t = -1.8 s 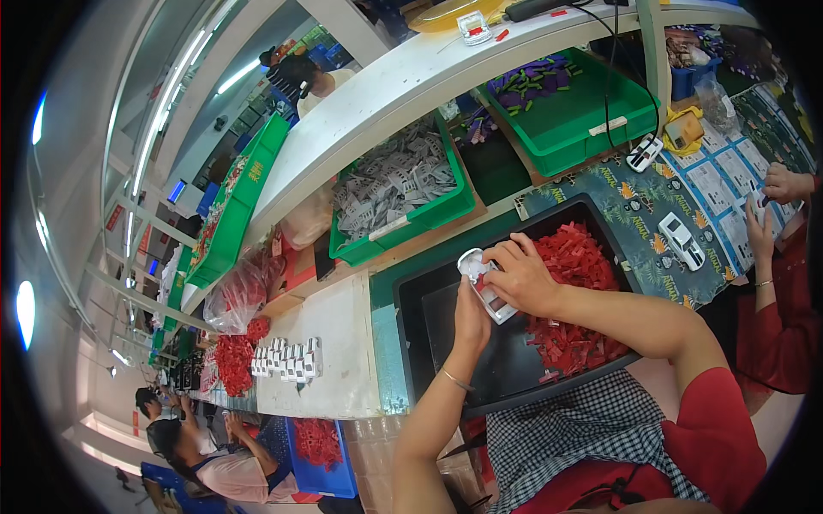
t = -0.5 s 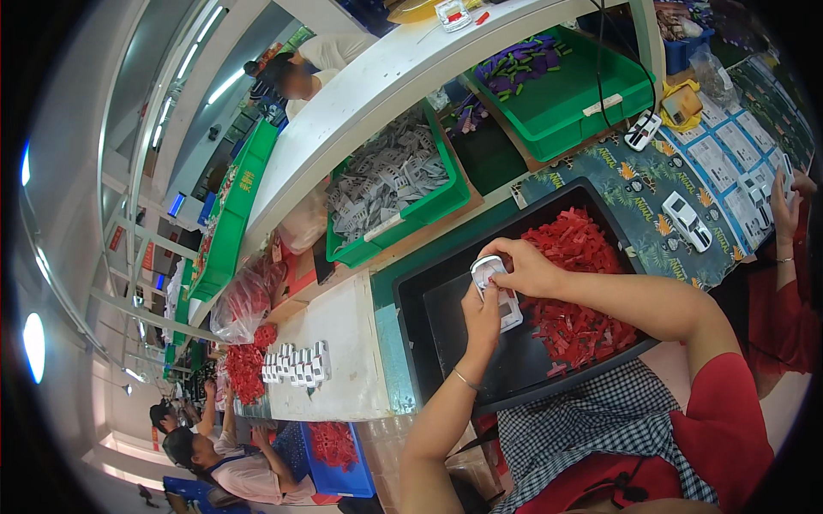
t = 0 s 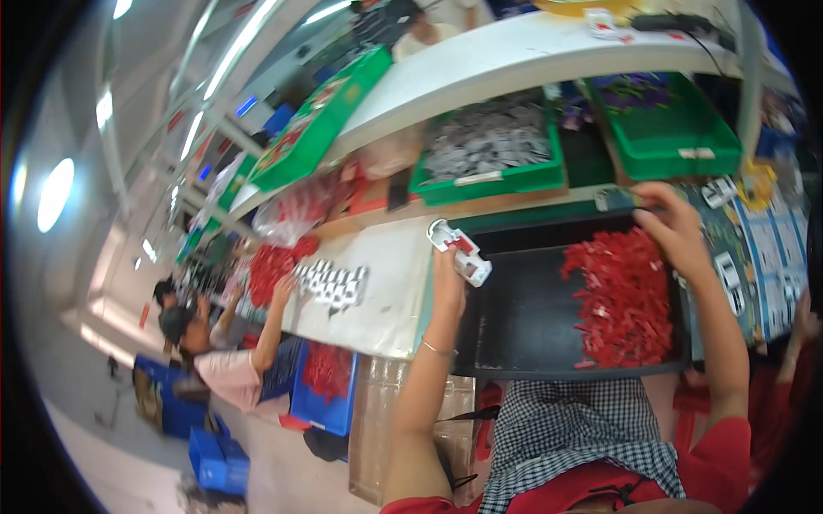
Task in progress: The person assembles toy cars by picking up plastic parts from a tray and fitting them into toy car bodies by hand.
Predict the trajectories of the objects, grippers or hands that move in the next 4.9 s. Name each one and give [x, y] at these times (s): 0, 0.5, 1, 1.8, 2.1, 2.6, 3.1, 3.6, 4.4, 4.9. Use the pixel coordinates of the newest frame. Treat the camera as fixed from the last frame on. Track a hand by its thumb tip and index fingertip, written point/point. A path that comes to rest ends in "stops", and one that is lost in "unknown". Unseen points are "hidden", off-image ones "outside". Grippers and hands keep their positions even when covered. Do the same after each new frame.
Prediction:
white toy car body: [460, 253] [383, 291] [379, 297] stops
white toy car body: [730, 283] [731, 283] [639, 297] [541, 236] [539, 235] [543, 237] [566, 254] [570, 255] [575, 263] [576, 265]
left hand: [452, 249]/[452, 238] [392, 289]/[370, 277] [618, 313]/[637, 267] [547, 224]/[553, 227] [542, 217]/[552, 224] [533, 217]/[552, 225] [556, 235]/[574, 239] [561, 237]/[578, 240] [579, 251]/[581, 259] [580, 255]/[579, 260]
right hand: [643, 219]/[639, 197] [734, 303]/[743, 282] [656, 300]/[653, 283] [607, 310]/[600, 306] [586, 300]/[581, 296] [586, 306]/[580, 305] [581, 257]/[580, 251] [582, 250]/[581, 243] stops

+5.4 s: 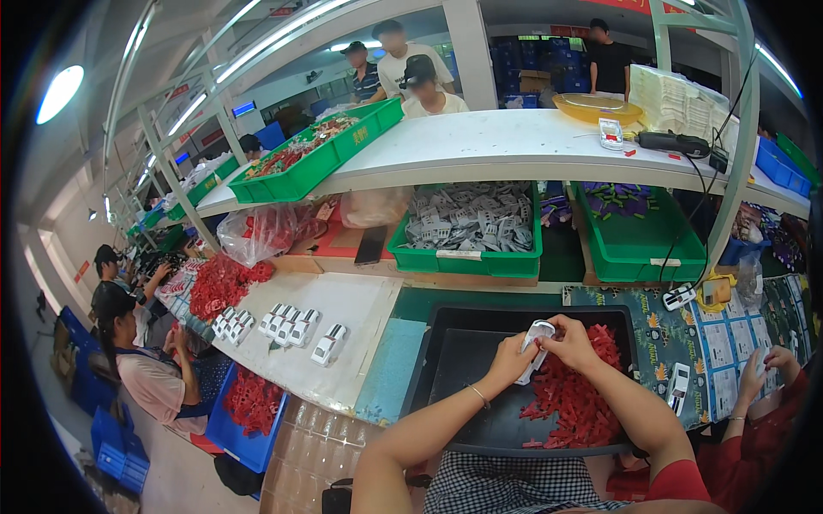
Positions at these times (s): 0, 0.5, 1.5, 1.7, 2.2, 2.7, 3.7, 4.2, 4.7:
left hand: [537, 344]/[535, 345] [536, 343]/[534, 342] [536, 342]/[533, 342] [534, 342]/[530, 341] [532, 341]/[529, 338] [531, 342]/[528, 338] [527, 342]/[526, 342] [522, 336]/[523, 336] [511, 323]/[528, 321]

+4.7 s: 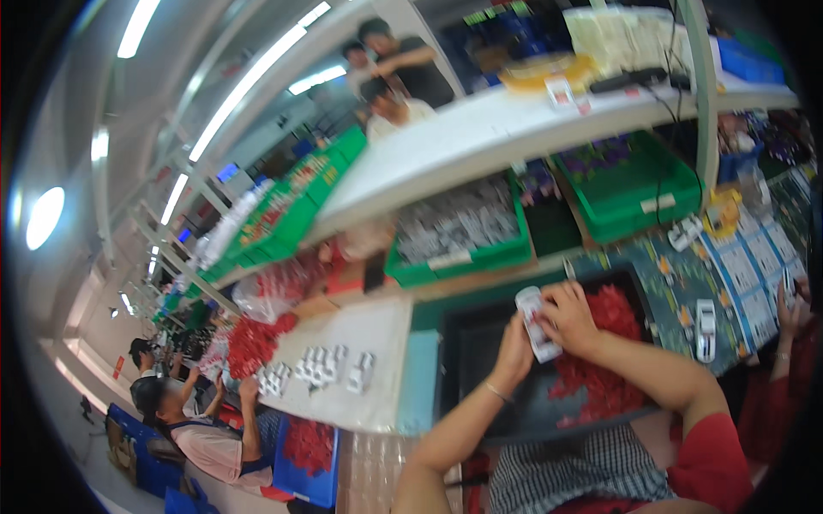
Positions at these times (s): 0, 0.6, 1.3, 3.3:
white toy car body: [538, 324] [540, 337] [535, 336] [478, 316]
left hand: [517, 310]/[534, 303] [522, 319]/[536, 315] [527, 323]/[535, 319] [466, 309]/[469, 298]
right hand: [541, 321]/[542, 313] [539, 330]/[543, 325] [538, 334]/[539, 328] [525, 344]/[526, 323]

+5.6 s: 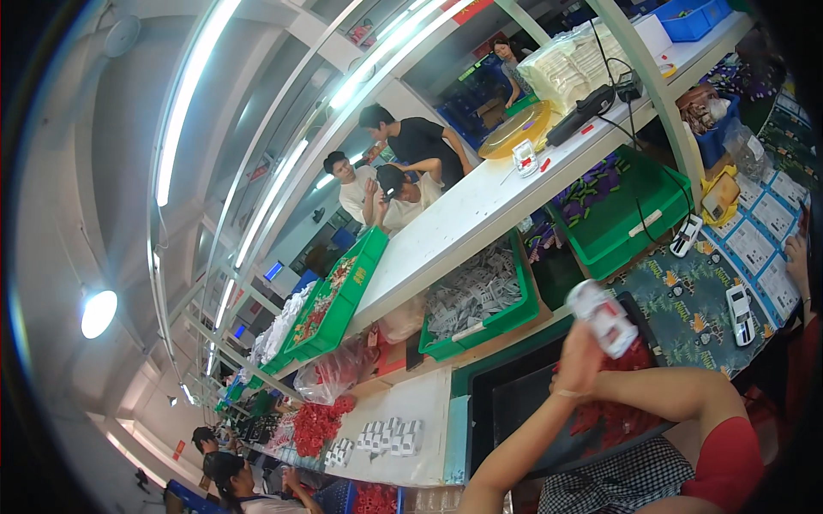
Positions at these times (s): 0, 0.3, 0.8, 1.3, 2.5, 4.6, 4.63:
white toy car body: [602, 319] [505, 366] [544, 372] [548, 378] [544, 375] stops
small red plastic part: hidden [552, 348] [551, 379] [549, 374] stops
left hand: [583, 321]/[595, 303] [490, 364]/[504, 352] [531, 363]/[549, 357] [537, 368]/[554, 363] [546, 364]/[554, 359] [553, 369]/[545, 350] [550, 370]/[542, 353]
right hand: [552, 389]/[541, 376] [558, 354]/[560, 346] [558, 383]/[558, 377] [559, 382]/[558, 379] [554, 372]/[558, 366] [558, 367]/[562, 354] [555, 368]/[559, 356]

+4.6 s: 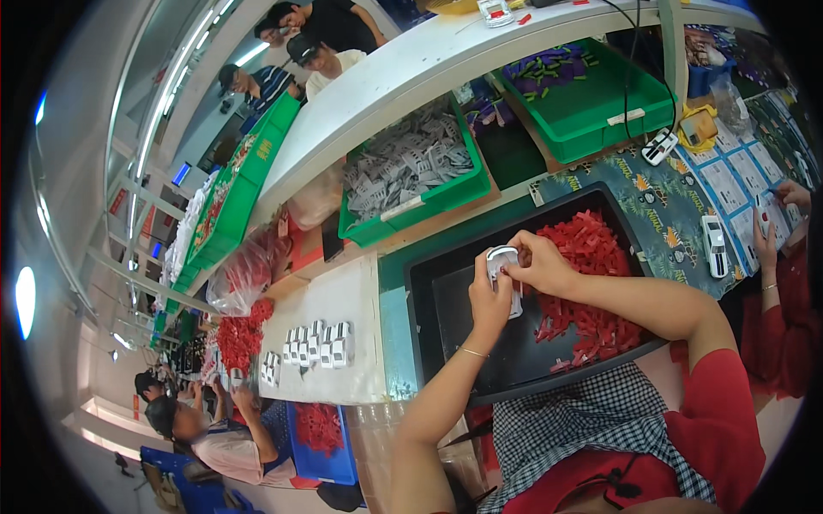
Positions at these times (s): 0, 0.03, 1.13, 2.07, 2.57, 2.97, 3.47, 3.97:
white toy car body: [505, 281] [500, 283] [341, 337] [338, 340] stops
white toy car body: [715, 247] [715, 247] [715, 247] [715, 247] [697, 256] [555, 230] [490, 264] [499, 268]
left hand: [504, 272]/[492, 249] [500, 273]/[488, 251] [356, 339]/[340, 329] [630, 255]/[653, 230] [684, 268]/[698, 241] [557, 242]/[555, 236] [466, 261]/[483, 245] [477, 261]/[495, 252]
right hand: [508, 270]/[511, 254] [504, 271]/[507, 256] [546, 313]/[525, 297] [494, 306]/[486, 297] [513, 345]/[502, 331] [502, 302]/[497, 293] [507, 263]/[507, 257] [510, 274]/[508, 270]

